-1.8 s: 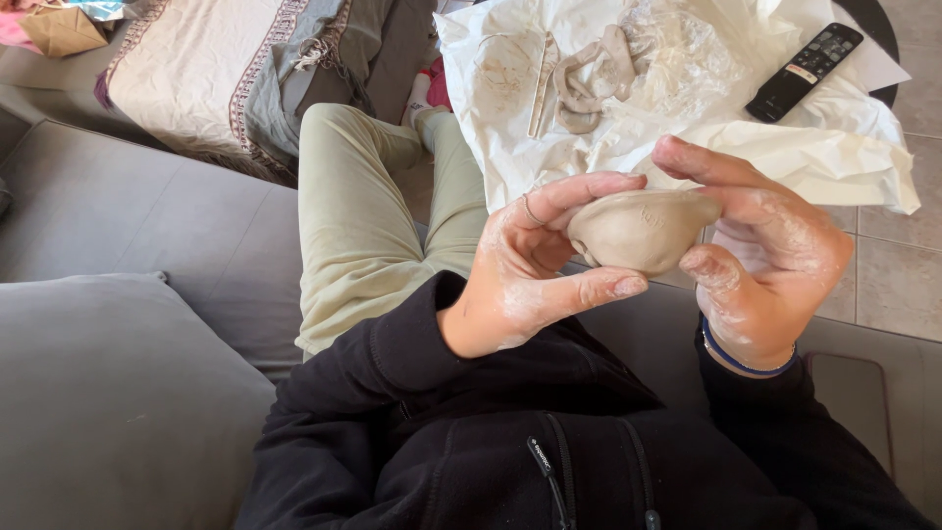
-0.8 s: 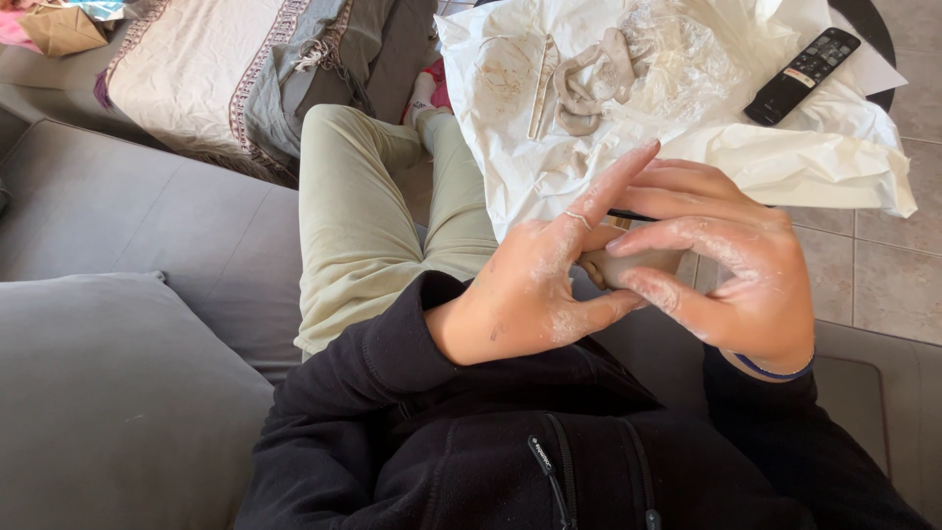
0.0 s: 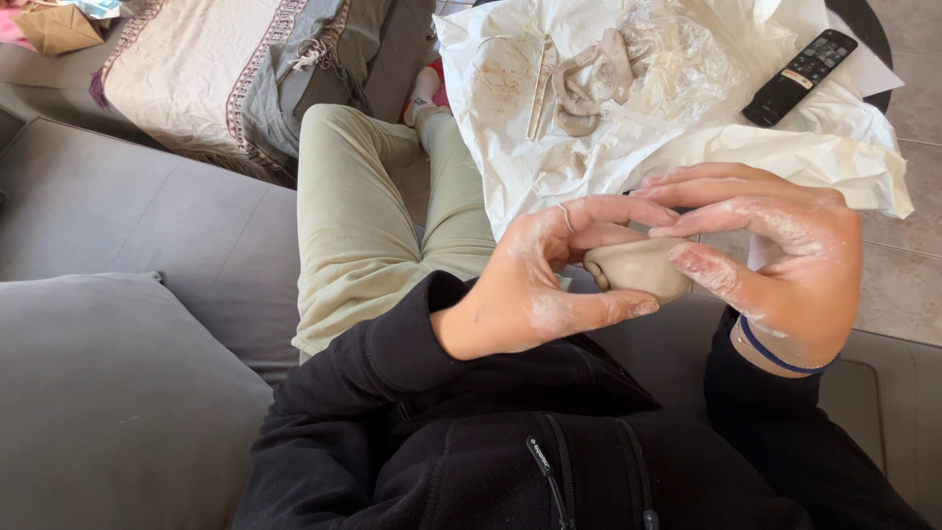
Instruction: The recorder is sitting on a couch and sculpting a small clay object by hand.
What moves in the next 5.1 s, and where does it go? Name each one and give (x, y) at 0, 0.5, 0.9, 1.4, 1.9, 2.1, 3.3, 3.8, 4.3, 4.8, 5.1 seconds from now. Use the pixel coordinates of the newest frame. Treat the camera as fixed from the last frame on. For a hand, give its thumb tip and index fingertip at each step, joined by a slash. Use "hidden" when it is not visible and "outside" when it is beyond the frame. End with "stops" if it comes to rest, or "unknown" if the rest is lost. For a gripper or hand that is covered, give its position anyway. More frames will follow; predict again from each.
small clay bowl with flower decoration: (639, 268) (639, 257) (620, 234) (660, 237) (658, 228) (657, 227) (634, 227) (627, 236) (637, 251) (625, 231) (622, 229)
left hand: (642, 314)/(654, 234) (631, 313)/(626, 232) (610, 293)/(576, 200) (630, 299)/(634, 211) (641, 309)/(636, 196) (639, 298)/(630, 192) (629, 290)/(597, 206) (640, 300)/(637, 203) (651, 313)/(658, 211) (639, 294)/(647, 198) (631, 299)/(636, 194)
right hand: (670, 250)/(673, 225) (697, 247)/(700, 222) (699, 239)/(666, 211) (658, 274)/(702, 183) (651, 285)/(719, 176) (652, 283)/(712, 177) (692, 228)/(675, 207) (688, 230)/(680, 227) (686, 227)/(679, 208) (743, 249)/(682, 180) (767, 256)/(687, 188)

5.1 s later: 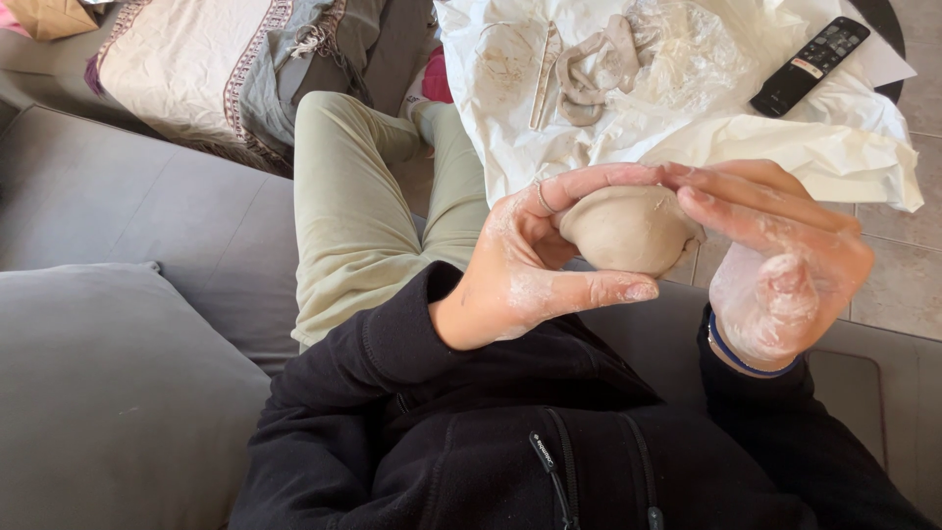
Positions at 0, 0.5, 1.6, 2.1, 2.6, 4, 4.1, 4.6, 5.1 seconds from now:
small clay bowl with flower decoration: (630, 228) (621, 230) (622, 271) (624, 269) (645, 283) (633, 296) (631, 293) (626, 249) (626, 195)
left hand: (638, 299)/(645, 192) (627, 302)/(628, 190) (636, 284)/(636, 181) (636, 280)/(630, 212) (655, 341)/(659, 219) (638, 352)/(647, 268) (638, 350)/(636, 269) (620, 309)/(608, 213) (621, 229)/(616, 131)
right hand: (781, 258)/(698, 187) (847, 300)/(729, 227) (664, 328)/(646, 237) (715, 315)/(680, 206) (745, 358)/(707, 234) (728, 379)/(675, 281) (749, 374)/(695, 285) (841, 389)/(769, 269) (697, 197)/(687, 178)

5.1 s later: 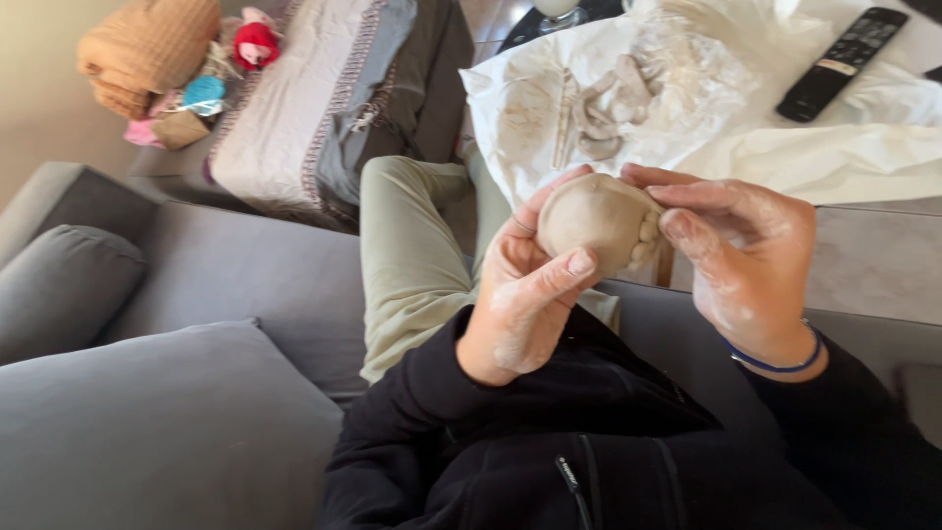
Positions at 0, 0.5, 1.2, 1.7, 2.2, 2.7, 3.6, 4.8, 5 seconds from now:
small clay bowl with flower decoration: (598, 225) (581, 219) (608, 216) (628, 246) (626, 256) (624, 259) (637, 272) (634, 289) (642, 308)
left hand: (586, 259)/(584, 168) (575, 245)/(564, 164) (608, 268)/(578, 178) (633, 295)/(620, 203) (619, 300)/(616, 217) (602, 293)/(614, 204) (611, 311)/(626, 225) (603, 325)/(624, 252) (607, 346)/(635, 273)
right hand: (666, 219)/(657, 201) (657, 216)/(649, 209) (685, 222)/(674, 208) (699, 219)/(695, 169) (748, 273)/(681, 222) (755, 298)/(694, 246) (818, 297)/(695, 262) (819, 349)/(711, 335) (834, 345)/(719, 343)

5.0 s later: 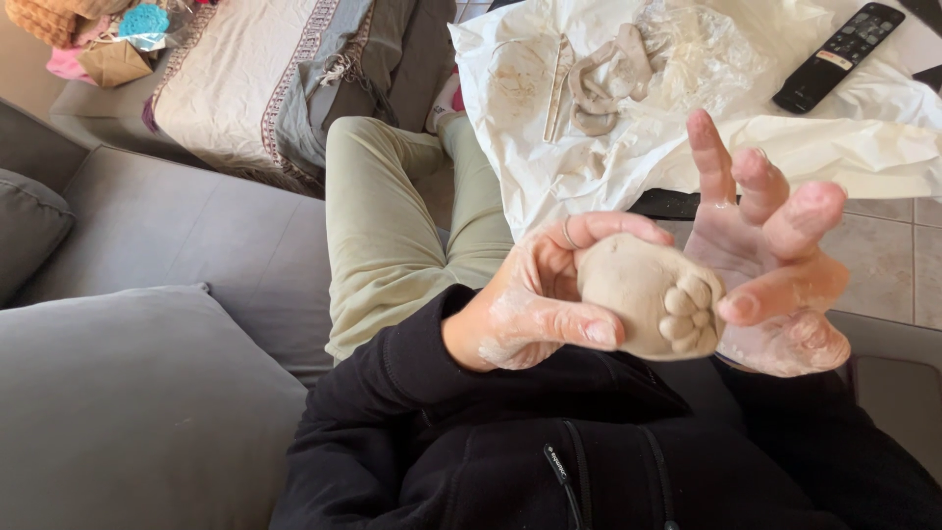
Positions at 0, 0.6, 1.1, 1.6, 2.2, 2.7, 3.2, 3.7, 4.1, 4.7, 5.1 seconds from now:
small clay bowl with flower decoration: (648, 296) (654, 293) (634, 285) (649, 303) (660, 327) (661, 316) (671, 344) (625, 298) (587, 316) (531, 313) (555, 269)
left hand: (610, 335)/(640, 259) (609, 343)/(629, 250) (587, 334)/(607, 236) (610, 347)/(642, 263) (627, 369)/(668, 228) (626, 372)/(662, 230) (626, 392)/(689, 238) (566, 321)/(623, 202) (534, 346)/(570, 254) (476, 349)/(494, 256) (504, 303)/(512, 210)
right hand: (839, 343)/(720, 335) (865, 355)/(764, 352) (805, 335)/(718, 316) (904, 355)/(763, 306) (872, 358)/(720, 338) (871, 366)/(740, 317) (855, 399)/(709, 369) (813, 413)/(729, 389) (763, 381)/(644, 305) (719, 386)/(679, 330) (648, 366)/(607, 267)

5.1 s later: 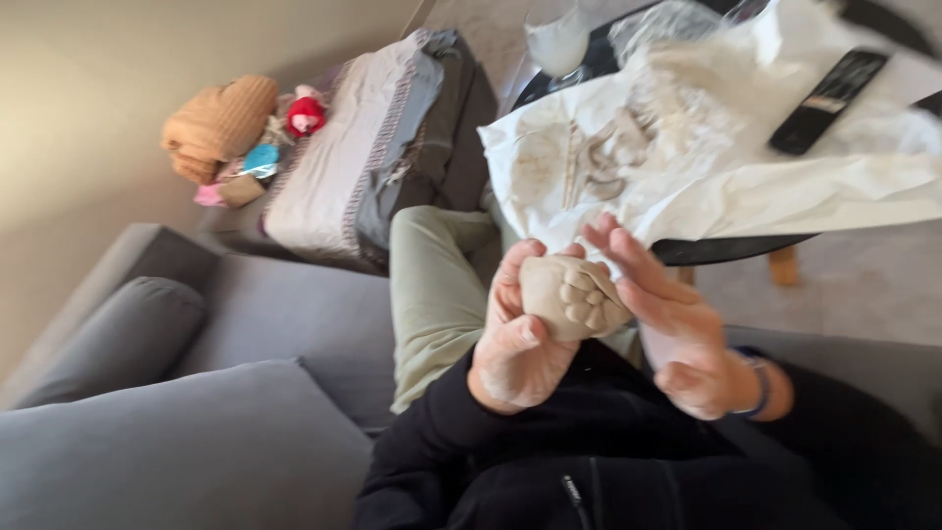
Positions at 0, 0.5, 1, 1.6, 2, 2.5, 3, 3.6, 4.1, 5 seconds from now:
small clay bowl with flower decoration: (573, 297) (582, 290) (668, 298) (685, 287) (681, 278) (677, 260) (659, 252) (687, 278) (678, 260) (697, 279)
left hand: (534, 330)/(534, 253) (607, 331)/(564, 268) (642, 352)/(637, 289) (636, 322)/(593, 262) (641, 306)/(637, 256) (615, 280)/(622, 241) (661, 317)/(606, 225) (686, 334)/(636, 252) (679, 324)/(622, 247) (675, 338)/(676, 264)
right hand: (666, 375)/(613, 290) (623, 326)/(591, 273) (707, 324)/(687, 256) (740, 310)/(725, 272) (739, 299)/(717, 258) (727, 275)/(712, 235) (732, 251)/(694, 213) (757, 256)/(734, 242) (738, 261)/(735, 215) (720, 339)/(750, 207)

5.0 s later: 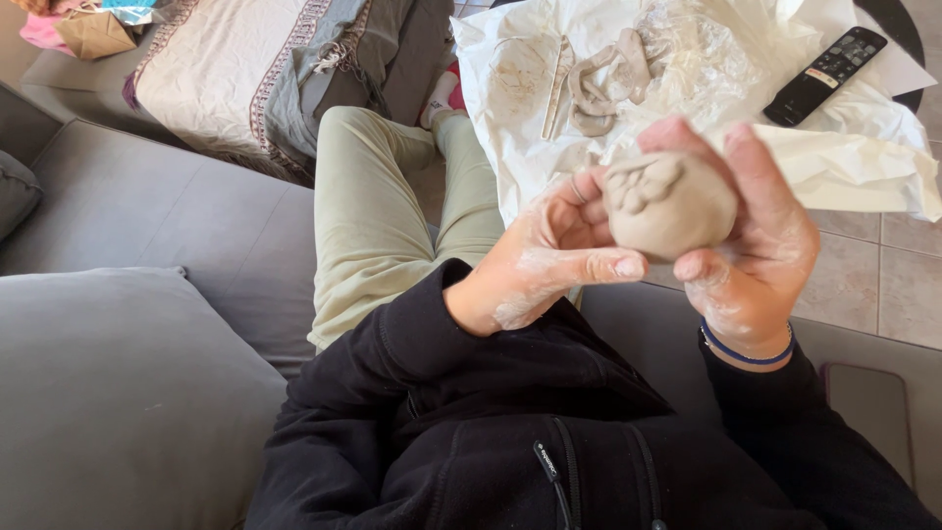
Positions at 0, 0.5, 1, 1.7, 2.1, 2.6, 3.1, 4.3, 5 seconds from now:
small clay bowl with flower decoration: (668, 205) (656, 231) (652, 240) (654, 253) (648, 231) (644, 220) (642, 202) (668, 269) (661, 277)
left hand: (630, 268)/(642, 192) (629, 290)/(637, 230) (630, 300)/(639, 232) (640, 317)/(655, 240) (635, 292)/(645, 220) (628, 279)/(632, 212) (620, 267)/(619, 184) (640, 324)/(665, 190) (657, 328)/(672, 250)
right hand: (684, 267)/(750, 125) (684, 297)/(703, 134) (642, 309)/(685, 186) (650, 308)/(662, 198) (647, 298)/(666, 163) (656, 280)/(670, 160) (629, 265)/(658, 149) (676, 334)/(702, 205) (735, 258)/(719, 225)

